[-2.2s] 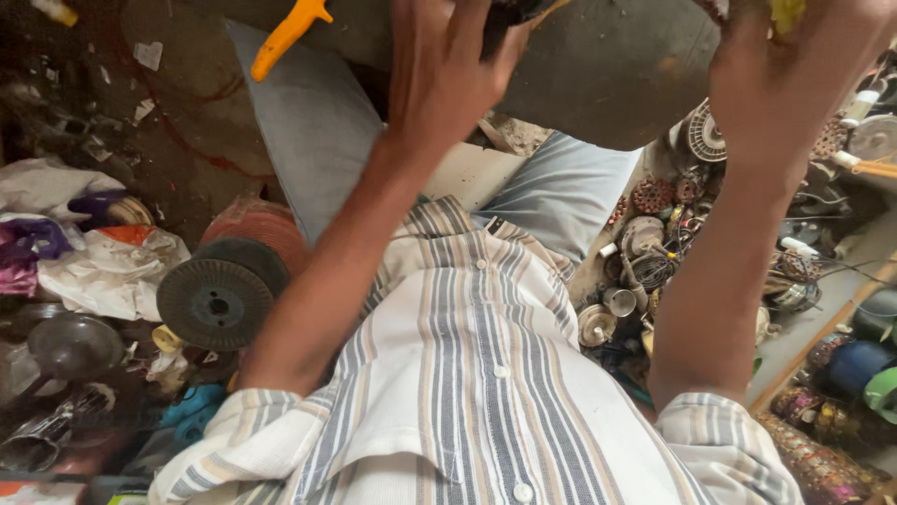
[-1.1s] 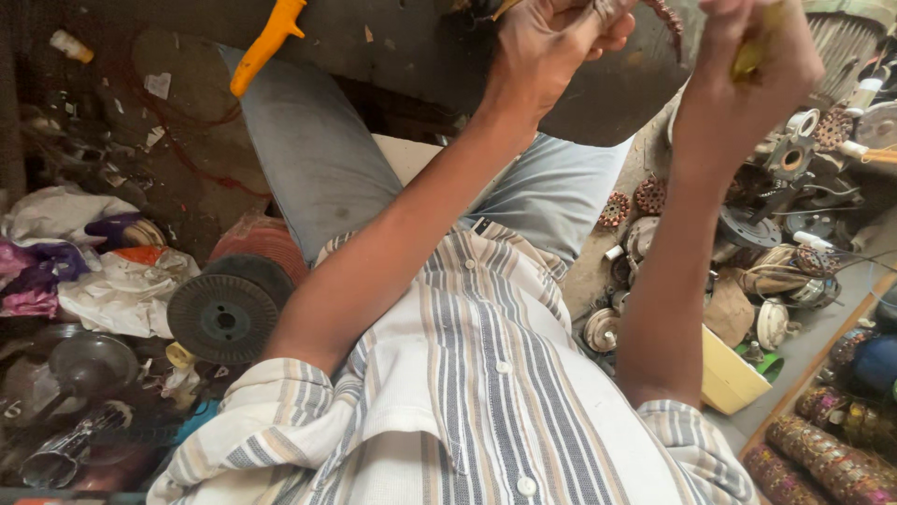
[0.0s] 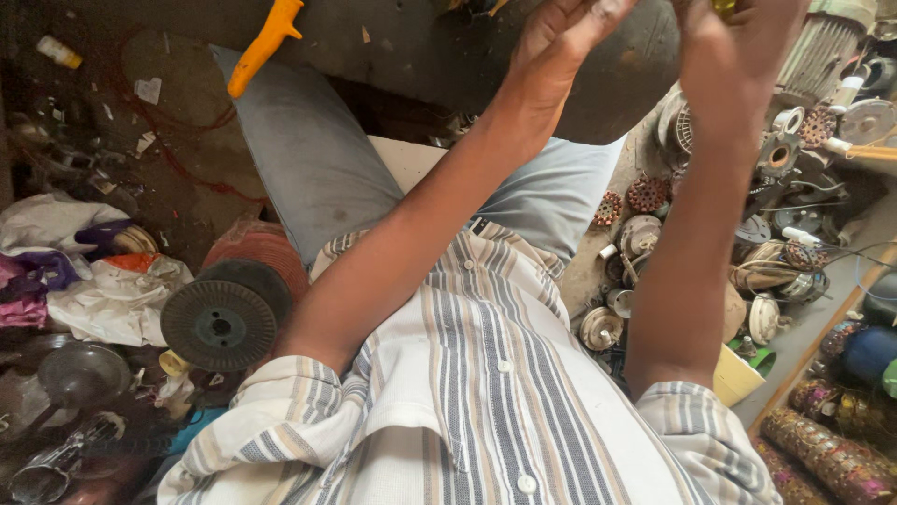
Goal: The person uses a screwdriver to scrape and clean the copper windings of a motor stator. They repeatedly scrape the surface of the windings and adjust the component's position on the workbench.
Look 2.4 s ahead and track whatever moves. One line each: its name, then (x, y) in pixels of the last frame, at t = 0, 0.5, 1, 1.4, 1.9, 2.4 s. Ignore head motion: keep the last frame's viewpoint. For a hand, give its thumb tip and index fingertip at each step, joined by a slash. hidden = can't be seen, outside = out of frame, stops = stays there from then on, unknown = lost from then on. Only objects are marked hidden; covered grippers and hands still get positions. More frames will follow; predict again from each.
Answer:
yellow-handled screwdriver: (723, 6) (674, 50) (681, 72) (707, 60) (687, 65) (666, 70)
left hand: (608, 13)/(633, 3) (616, 25)/(621, 41) (620, 9)/(624, 39) (621, 19)/(625, 23) (616, 22)/(620, 36) (616, 20)/(622, 34)
right hand: outside (657, 13)/(643, 33) (666, 83)/(679, 37) (655, 25)/(689, 29) (683, 27)/(688, 29) (659, 35)/(675, 12)

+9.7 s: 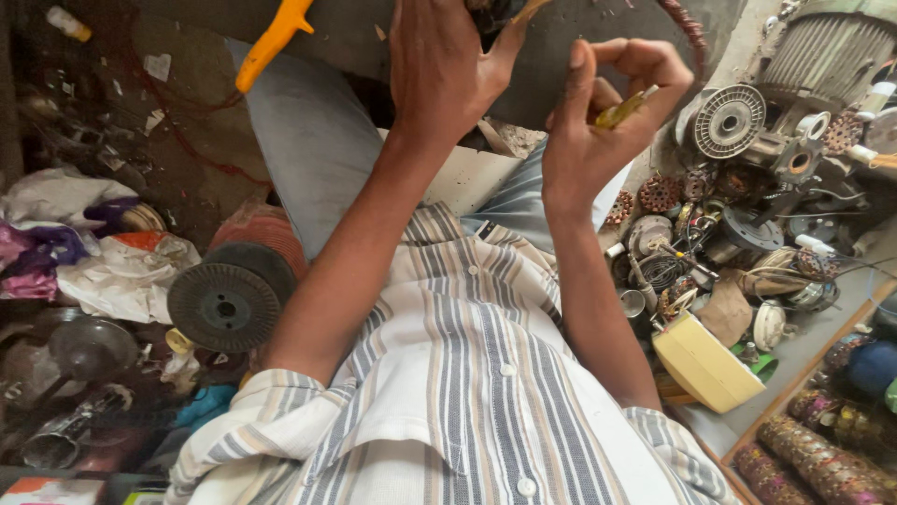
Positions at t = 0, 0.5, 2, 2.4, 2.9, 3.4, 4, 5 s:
yellow-handled screwdriver: (624, 109) (615, 56) (709, 74) outside (668, 92) (655, 131) (740, 27) (678, 107)
motor stator with copper windings: (495, 14) outside outside outside outside outside (520, 2) (520, 2)
twisted copper wire bundle: (685, 25) (685, 25) (640, 8) (663, 4) (680, 18) (669, 29) (675, 41) (663, 41)
left hand: (520, 21)/outside (514, 26)/outside (585, 67)/(591, 10) (618, 19)/outside (601, 23)/outside (614, 34)/outside (623, 42)/outside (611, 57)/outside
right hand: (585, 43)/(618, 32) (593, 9)/(589, 8) (683, 15)/(695, 21) outside (638, 63)/(641, 70) (648, 70)/(660, 65) (700, 17)/(691, 24) (639, 55)/(685, 33)

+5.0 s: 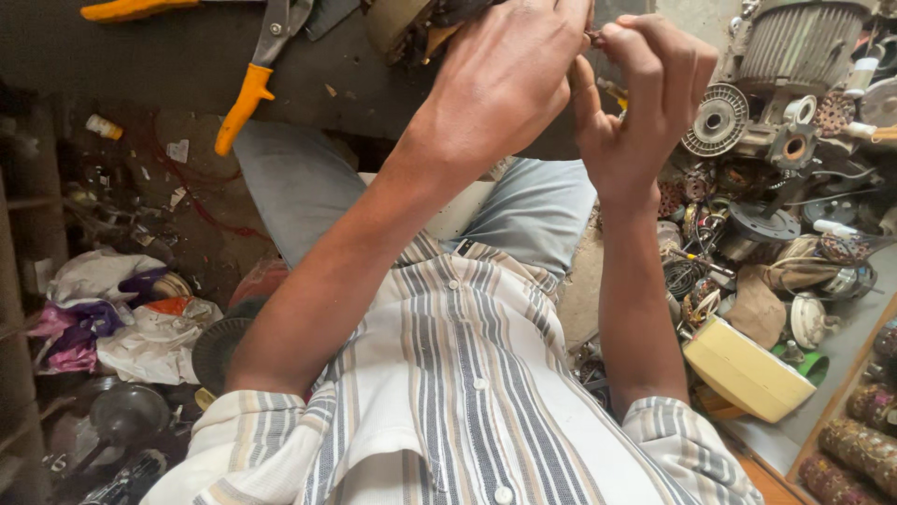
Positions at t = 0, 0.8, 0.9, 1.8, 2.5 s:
yellow-handled screwdriver: (617, 95) (602, 102) (606, 109) (621, 130) (521, 234)
twisted copper wire bundle: (594, 39) (586, 55) (587, 57) (598, 63) (587, 35)
left hand: (552, 62)/outside (555, 54)/(597, 17) (559, 54)/(595, 22) (573, 58)/(597, 42) (514, 210)/(536, 172)
right hand: (572, 55)/(606, 28) (614, 45)/(593, 56) (623, 45)/(597, 53) (647, 65)/(599, 83) (527, 182)/(491, 154)

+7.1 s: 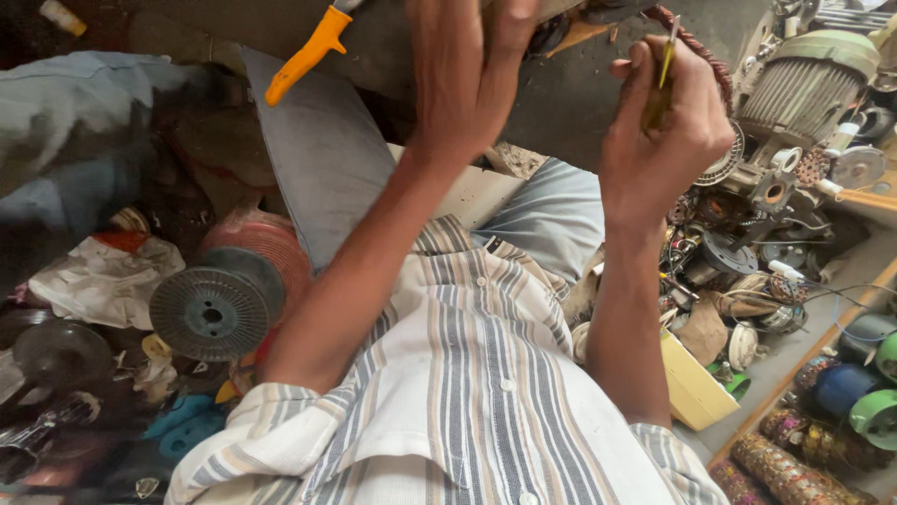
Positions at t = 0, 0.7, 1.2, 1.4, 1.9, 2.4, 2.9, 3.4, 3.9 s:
yellow-handled screwdriver: (662, 87) (711, 118) (735, 133) (810, 93) (732, 141) (783, 109) (693, 152) (722, 158) (760, 130)
twisted copper wire bundle: (701, 49) (711, 46) (726, 74) (733, 77) (720, 75) (707, 74) (692, 66) (726, 73) (704, 65)
right hand: (646, 41)/(649, 37) (773, 28)/(790, 49) (741, 47)/(740, 64) (778, 67)/(781, 81) (720, 98)/(733, 62) (749, 56)/(738, 73) (719, 77)/(700, 89) (707, 97)/(759, 59) (725, 85)/(713, 81)

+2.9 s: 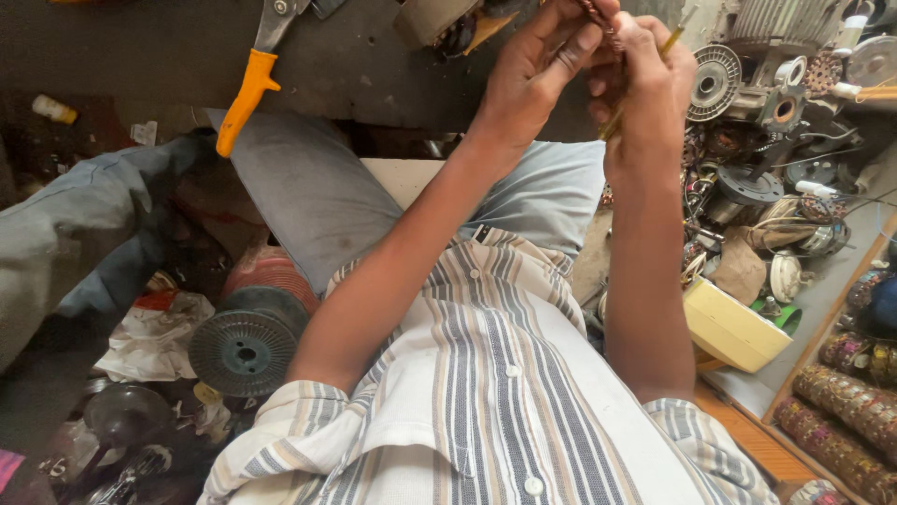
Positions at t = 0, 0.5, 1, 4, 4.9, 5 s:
yellow-handled screwdriver: (626, 107) (635, 114) (681, 70) (555, 83) outside (608, 4)
motor stator with copper windings: (451, 22) (451, 22) (451, 22) (438, 16) outside outside
twisted copper wire bundle: (600, 20) (614, 26) (607, 17) (552, 8) outside outside
left hand: (590, 35)/(605, 27) (603, 39)/(590, 40) (585, 71)/(588, 37) outside outside outside
right hand: (632, 25)/(618, 41) (605, 54)/(639, 5) (632, 34)/(623, 31) (535, 40)/(533, 33) outside outside

